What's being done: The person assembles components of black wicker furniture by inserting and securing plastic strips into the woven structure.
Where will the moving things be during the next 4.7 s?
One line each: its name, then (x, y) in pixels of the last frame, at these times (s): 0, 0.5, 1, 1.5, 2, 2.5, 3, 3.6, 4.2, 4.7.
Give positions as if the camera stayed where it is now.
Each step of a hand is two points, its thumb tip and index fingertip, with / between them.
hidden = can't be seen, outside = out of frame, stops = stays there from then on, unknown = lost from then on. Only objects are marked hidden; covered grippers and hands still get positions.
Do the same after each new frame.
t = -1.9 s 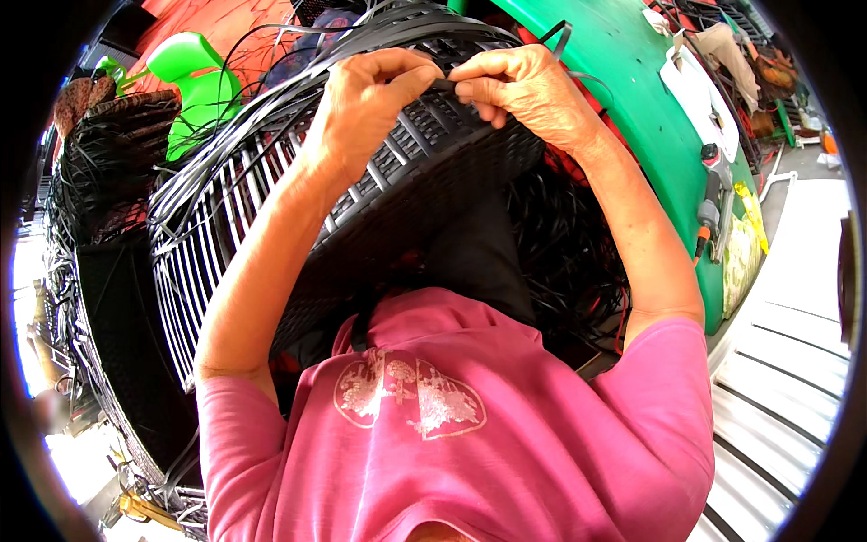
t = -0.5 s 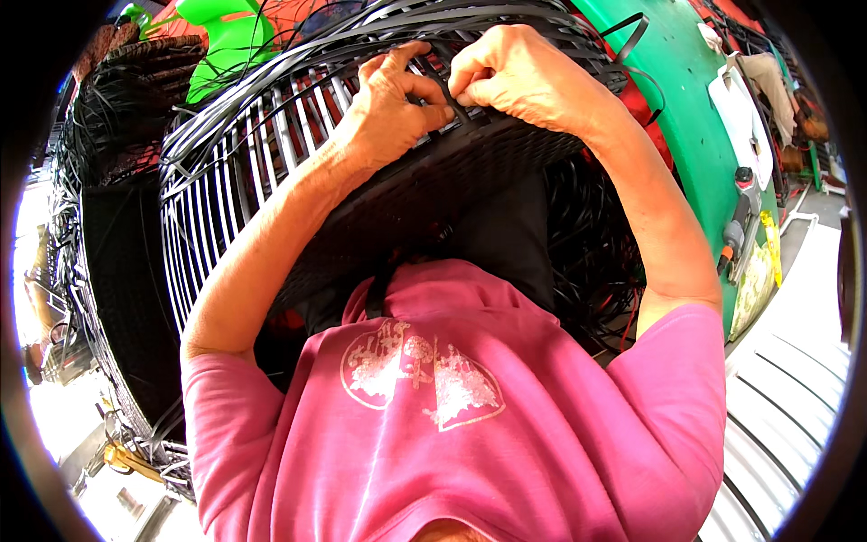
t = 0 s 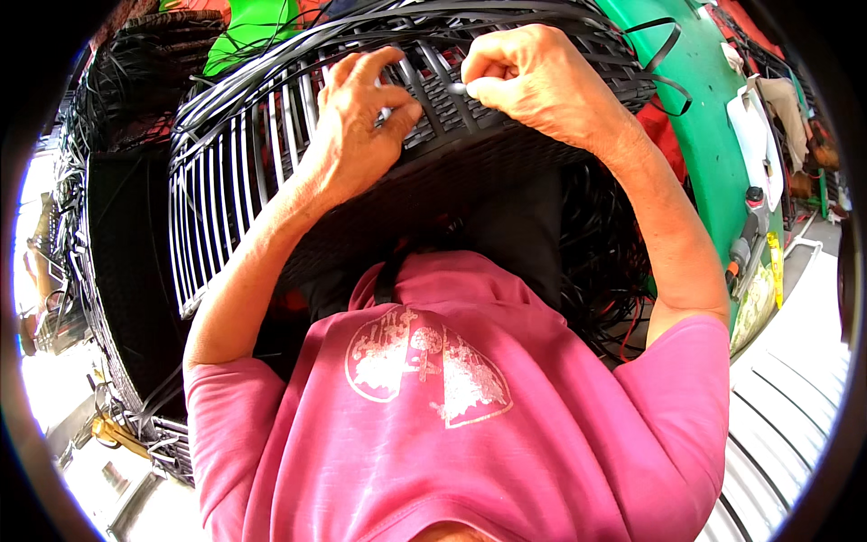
black plastic weaving strip: (457, 89) (411, 95) (383, 145) (341, 135) (335, 163) (341, 145) (343, 168) (268, 169) (310, 164) (271, 168)
left hand: (410, 109)/(410, 104) (407, 105)/(404, 100) (370, 152)/(374, 136) (309, 158)/(311, 155) (326, 175)/(320, 153) (341, 164)/(331, 155) (334, 181)/(334, 159) (254, 178)/(247, 173) (299, 196)/(302, 176) (280, 188)/(279, 182)
right hand: (471, 86)/(471, 86) (416, 98)/(403, 88) (398, 137)/(397, 134) (351, 140)/(351, 135) (342, 157)/(342, 154) (349, 150)/(338, 139) (341, 153)/(328, 135) (279, 174)/(278, 171) (317, 151)/(318, 152) (272, 160)/(259, 153)

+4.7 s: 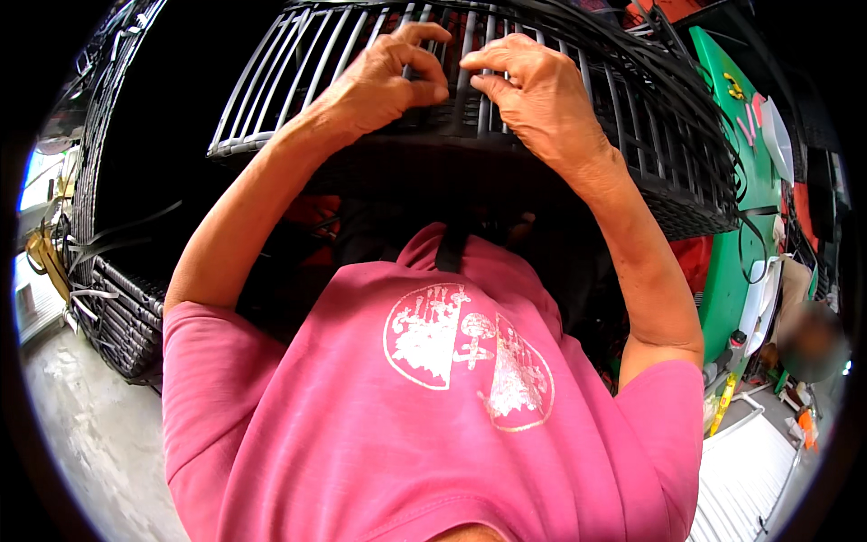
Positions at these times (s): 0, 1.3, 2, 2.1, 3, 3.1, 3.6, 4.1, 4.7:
black plastic weaving strip: (466, 73) (362, 106) (327, 108) (324, 109) (285, 108) (284, 101) (292, 112) (258, 94) (264, 112)
left hand: (440, 96)/(440, 90) (349, 110)/(357, 103) (307, 112)/(316, 107) (308, 111)/(316, 107) (270, 120)/(281, 103) (268, 120)/(277, 105) (281, 119)/(285, 113) (216, 105)/(224, 106) (256, 114)/(255, 120)
right hand: (475, 68)/(465, 52) (367, 105)/(369, 105) (342, 99)/(345, 100) (338, 103)/(341, 107) (288, 105)/(287, 107) (292, 104)/(288, 103) (296, 101)/(295, 101) (260, 90)/(267, 97) (268, 110)/(273, 104)

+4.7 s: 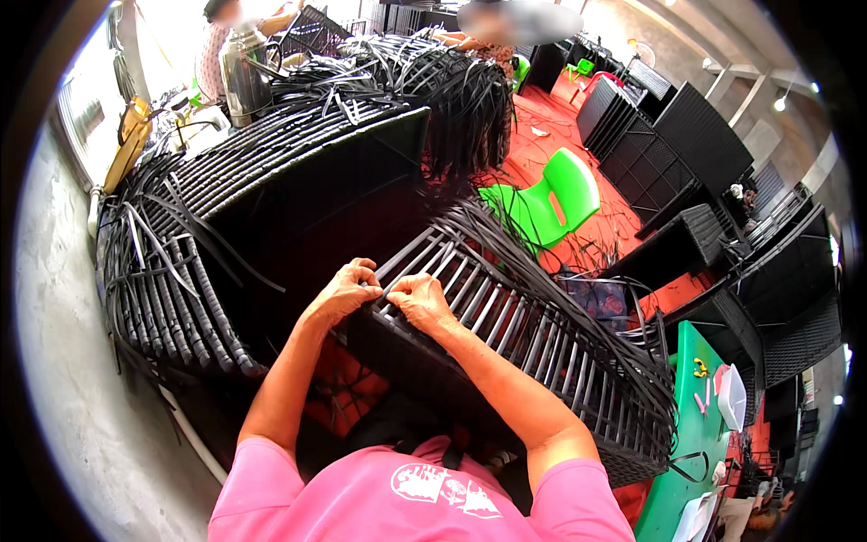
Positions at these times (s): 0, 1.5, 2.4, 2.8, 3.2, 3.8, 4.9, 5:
black plastic weaving strip: (383, 294) (381, 291) (394, 300) (390, 295) (390, 282) (383, 287) (401, 294) (404, 295)
left hand: (379, 291)/(373, 293) (359, 280)/(367, 284) (388, 285)/(375, 282) (379, 273)/(380, 274) (361, 282)/(371, 277) (360, 283)/(375, 272) (382, 279)/(388, 284) (390, 278)/(392, 287)
right hand: (388, 296)/(390, 292) (390, 295)/(391, 291) (399, 309)/(401, 305) (400, 302)/(400, 299) (400, 288)/(400, 283) (389, 281)/(389, 277) (411, 292)/(410, 285) (414, 296)/(413, 288)

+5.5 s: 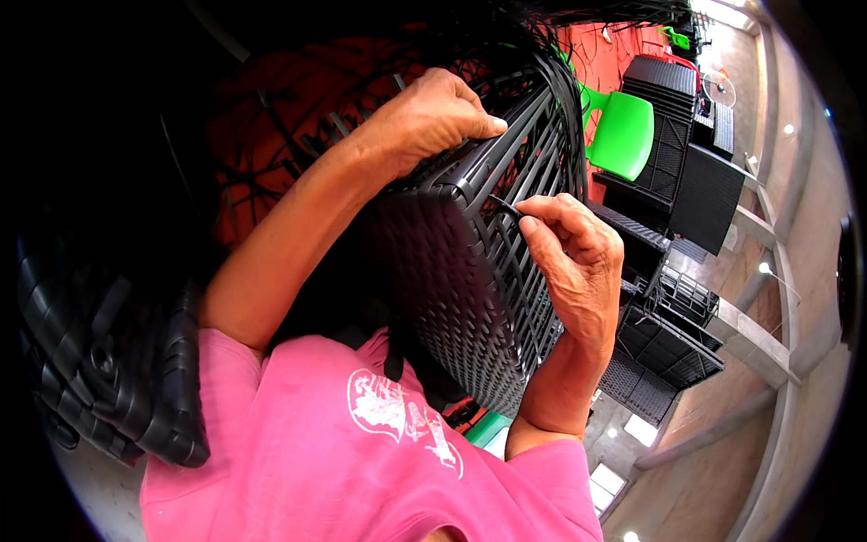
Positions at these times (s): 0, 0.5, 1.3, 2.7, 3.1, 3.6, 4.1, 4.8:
black plastic weaving strip: (504, 205) (535, 174) (525, 178) (519, 130) (499, 119) (452, 113) (325, 113) (428, 113)
left hand: (507, 128)/(485, 137) (501, 122)/(492, 135) (491, 129)/(487, 134) (504, 109)/(491, 115) (491, 101)/(500, 112) (420, 90)/(422, 99) (345, 99)/(330, 104) (429, 101)/(423, 98)
right hand: (524, 226)/(524, 213) (547, 203)/(549, 186) (539, 209)/(542, 185) (540, 155)/(535, 147) (513, 134)/(508, 121) (505, 154)/(518, 127) (474, 273)/(508, 225) (462, 251)/(494, 216)

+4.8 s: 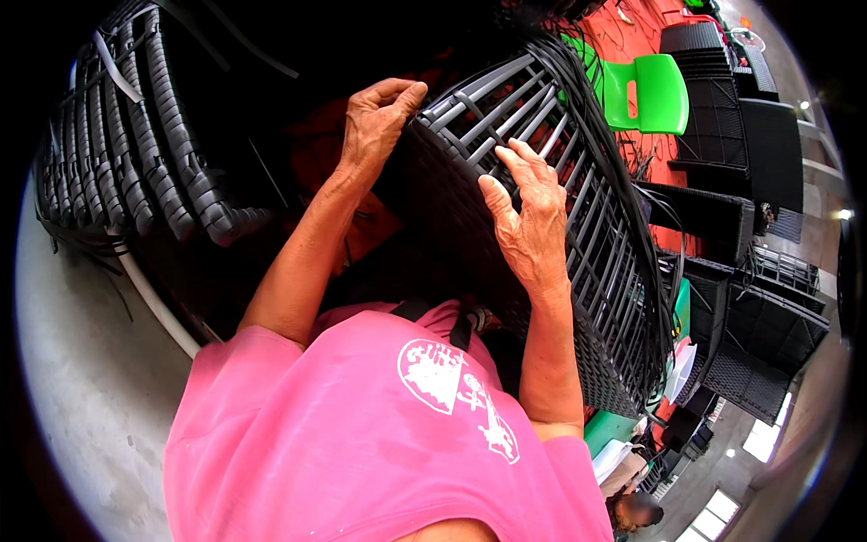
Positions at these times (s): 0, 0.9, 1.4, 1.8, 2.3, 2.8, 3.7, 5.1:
black plastic weaving strip: (431, 93) (448, 94) (435, 97) (409, 78) (404, 76) (341, 68) hidden hidden
black wicker furniture frame: (542, 224) (542, 224) (542, 224) (542, 224) (530, 241) (541, 253) (561, 262) (554, 262)
left hand: (424, 82)/(427, 86) (437, 86)/(446, 84) (363, 99)/(355, 97) (391, 43)/(402, 65) (395, 56)/(402, 71) (334, 52)/(350, 52) (580, 349)/(622, 329) (607, 385)/(626, 384)
right hand: (480, 182)/(504, 152) (476, 183)/(499, 151) (475, 185)/(510, 150) (469, 183)/(505, 146) (438, 155)/(487, 145) (422, 162)/(461, 164) (596, 369)/(628, 361) (608, 395)/(630, 395)

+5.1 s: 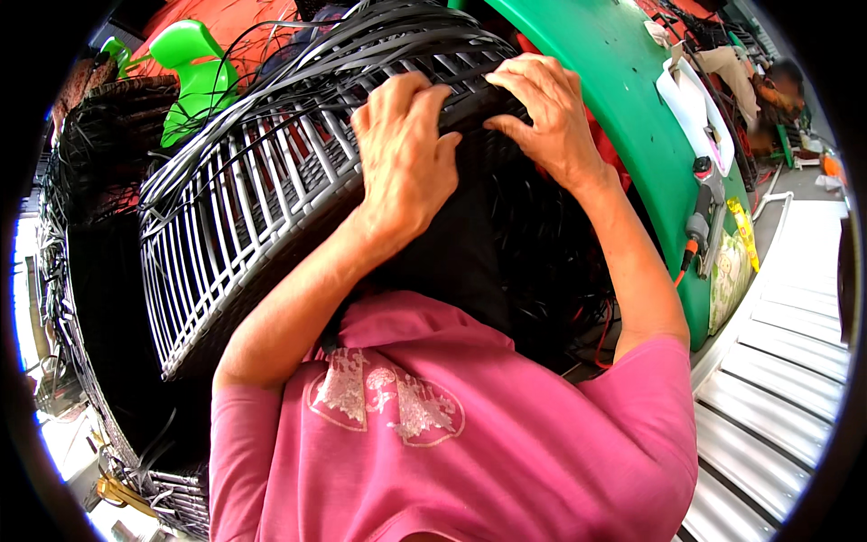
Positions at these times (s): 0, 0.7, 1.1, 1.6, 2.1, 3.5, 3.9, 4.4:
black wicker furniture frame: (325, 169) (307, 202) (299, 204) (293, 195) (290, 191) (299, 203) (297, 191) (293, 205)
left hand: (447, 137)/(442, 106) (456, 135)/(450, 123) (454, 142)/(451, 126) (423, 154)/(424, 132) (357, 195)/(344, 183) (380, 184)/(383, 171) (380, 174)/(363, 144) (367, 209)/(350, 165)
right hand: (489, 122)/(490, 83) (476, 121)/(458, 108) (474, 121)/(465, 113) (467, 125)/(458, 112) (398, 172)/(381, 154) (412, 170)/(398, 159) (411, 155)/(383, 105) (415, 164)/(393, 128)

